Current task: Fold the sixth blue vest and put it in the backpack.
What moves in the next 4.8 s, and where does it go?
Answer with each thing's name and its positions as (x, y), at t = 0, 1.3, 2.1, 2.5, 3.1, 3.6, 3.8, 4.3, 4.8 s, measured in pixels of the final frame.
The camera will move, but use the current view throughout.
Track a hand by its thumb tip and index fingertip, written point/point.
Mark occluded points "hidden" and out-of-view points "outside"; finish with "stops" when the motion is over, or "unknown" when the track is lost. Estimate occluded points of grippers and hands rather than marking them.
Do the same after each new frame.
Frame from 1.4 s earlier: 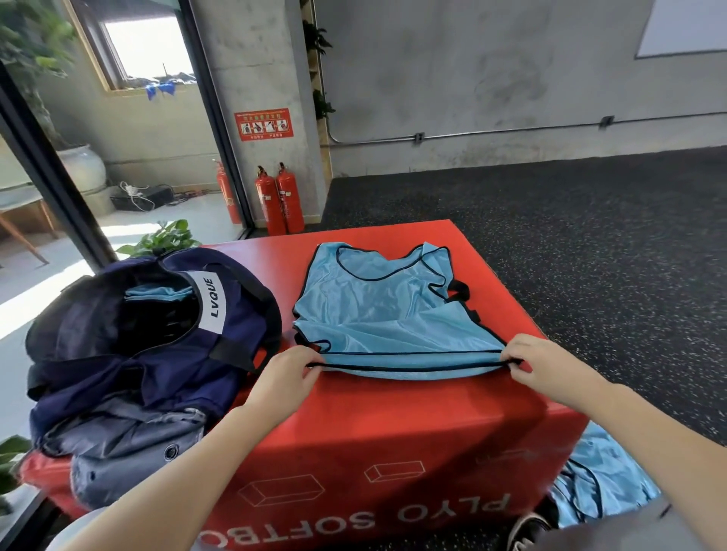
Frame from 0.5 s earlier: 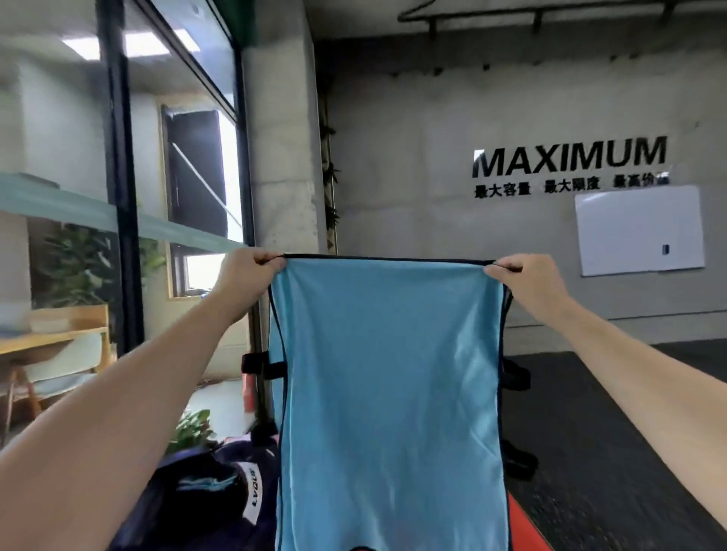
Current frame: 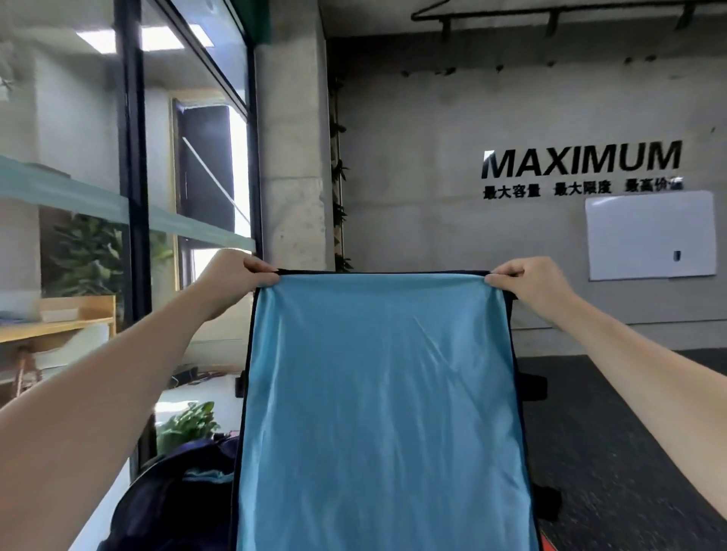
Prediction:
light blue vest with black trim: (384, 437) (392, 478) (389, 420) outside (426, 549) outside outside outside outside
left hand: (279, 282)/(278, 277) (335, 379)/(336, 380) (301, 440)/(312, 435) outside (332, 490)/(341, 486) (425, 484)/(427, 475) (450, 472)/(451, 467) (458, 475)/(457, 471) (359, 479)/(362, 469)
right hand: (485, 281)/(486, 282) (448, 384)/(451, 387) (477, 449)/(472, 444) outside (500, 497)/(491, 495) (468, 477)/(473, 475) (466, 475)/(473, 479) (478, 470)/(487, 467) (394, 473)/(398, 476)

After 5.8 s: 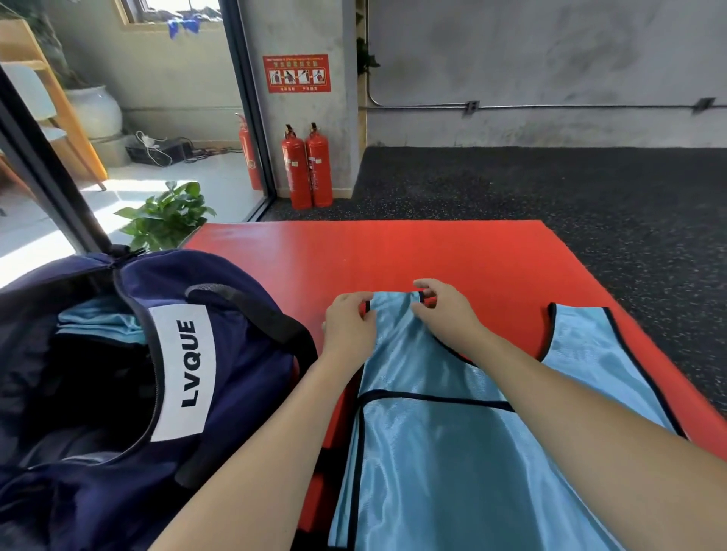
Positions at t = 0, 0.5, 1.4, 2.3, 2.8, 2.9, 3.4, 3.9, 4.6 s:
light blue vest with black trim: (483, 449) (502, 461) (533, 475) (508, 473) (520, 453) (513, 461) (515, 456) (517, 449) (513, 464)
left hand: (367, 309)/(371, 293) (417, 365)/(419, 352) (389, 399)/(387, 395) (371, 380)/(373, 372) (376, 313)/(372, 308) (377, 340)/(366, 321) (371, 333)/(375, 316) (494, 476)/(498, 431) (361, 512)/(351, 452)
right hand: (415, 304)/(411, 288) (530, 386)/(525, 372) (666, 425)/(673, 423) (629, 404)/(640, 410) (666, 347)/(663, 348) (641, 371)/(641, 370) (643, 363)/(645, 365) (551, 464)/(552, 434) (650, 550)/(632, 485)

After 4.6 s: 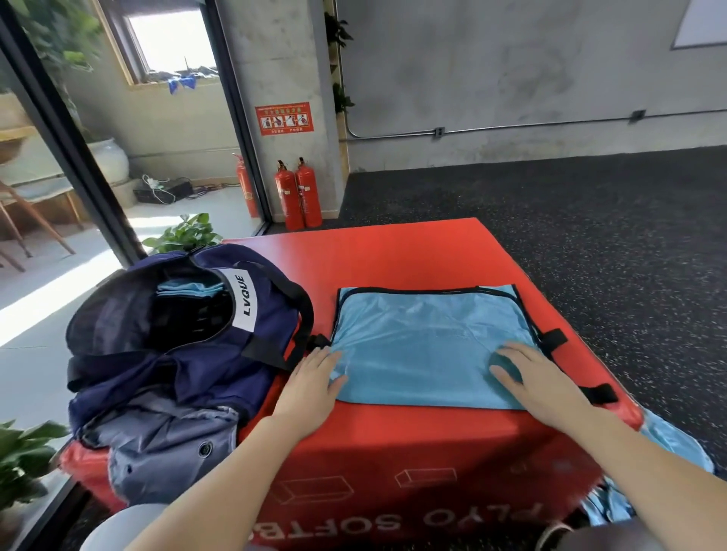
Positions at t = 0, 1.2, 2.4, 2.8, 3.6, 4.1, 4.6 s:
light blue vest with black trim: (429, 345) (436, 349) (438, 298) (444, 293) (408, 331) (412, 350) (420, 357)
left hand: (343, 374)/(337, 351) (299, 392)/(300, 392) (383, 315)/(366, 302) (392, 302)/(386, 291) (345, 392)/(349, 383) (362, 458)/(363, 424) (353, 440)/(354, 437)
right hand: (493, 369)/(499, 352) (523, 407)/(525, 395) (511, 355)/(510, 348) (505, 349)/(513, 355) (423, 377)/(425, 380) (503, 447)/(493, 411) (508, 429)/(507, 428)

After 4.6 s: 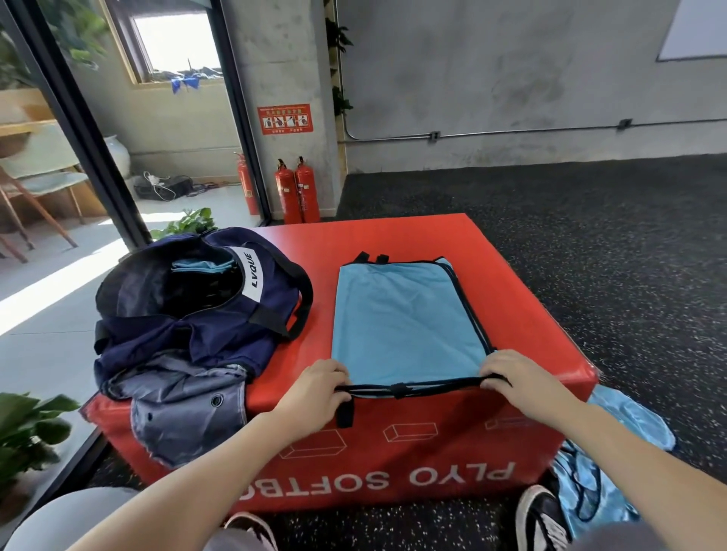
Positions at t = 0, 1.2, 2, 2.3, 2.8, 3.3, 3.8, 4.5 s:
left hand: (347, 392)/(348, 391) (337, 282)/(347, 279) (344, 276)/(337, 279) (353, 285)/(347, 268) (371, 298)/(366, 288) (384, 306)/(364, 287) (376, 311)/(365, 297) (424, 307)/(419, 290)
right hand: (481, 385)/(480, 384) (447, 287)/(446, 283) (382, 303)/(388, 307) (378, 309)/(378, 301) (371, 283)/(379, 273) (379, 276)/(383, 259) (435, 290)/(434, 290) (439, 342)/(450, 342)

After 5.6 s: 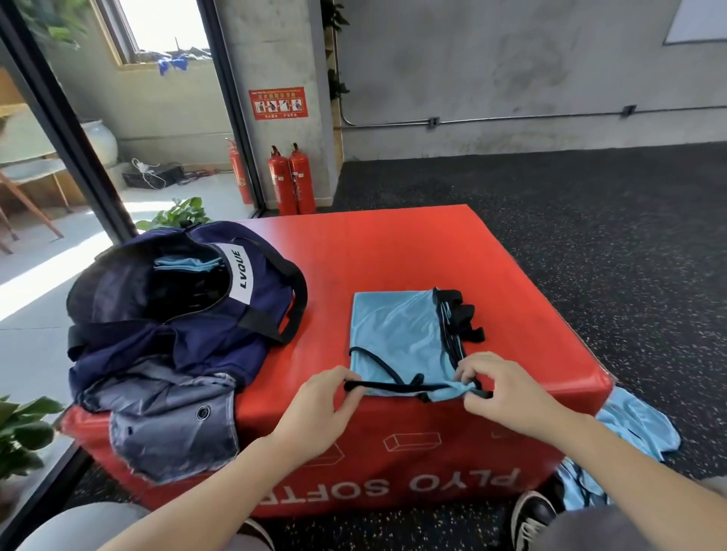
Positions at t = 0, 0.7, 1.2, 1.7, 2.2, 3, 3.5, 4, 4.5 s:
light blue vest with black trim: (407, 343) (406, 329) (409, 335) (406, 331) (417, 322) (414, 306) (415, 311) (419, 332) (423, 336)
left hand: (361, 389)/(361, 385) (360, 299)/(362, 297) (361, 336)/(367, 319) (365, 314)/(373, 312) (382, 332)/(385, 330) (392, 344)/(391, 339) (394, 320)/(390, 327) (394, 308)/(392, 310) (412, 325)/(418, 324)
right hand: (467, 399)/(468, 393) (435, 291)/(435, 291) (430, 301)/(434, 305) (422, 291)/(430, 287) (434, 322)/(446, 329) (412, 343)/(416, 344) (446, 336)/(451, 333) (440, 310)/(443, 312) (437, 311)/(443, 317)

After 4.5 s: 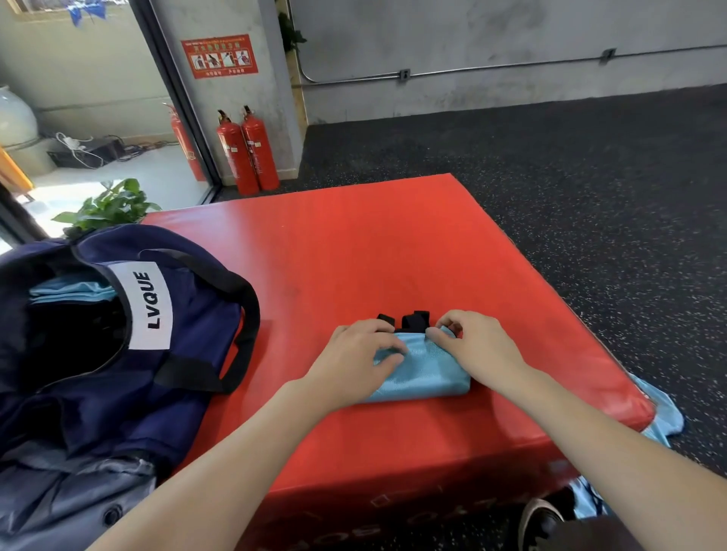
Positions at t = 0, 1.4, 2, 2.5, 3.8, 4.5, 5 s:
light blue vest with black trim: (413, 364) (356, 362) (106, 376) outside (90, 274) (62, 272) (62, 272)
left hand: (398, 353)/(406, 349) (336, 351)/(342, 343) (99, 403)/(66, 367) outside (56, 274)/(60, 273) (83, 280)/(66, 265) (500, 361)/(482, 335)
right hand: (429, 328)/(437, 334) (391, 387)/(386, 363) (194, 346)/(179, 342) (8, 335)/(3, 304) (113, 271)/(147, 253) (118, 304)/(138, 269) (520, 374)/(514, 366)

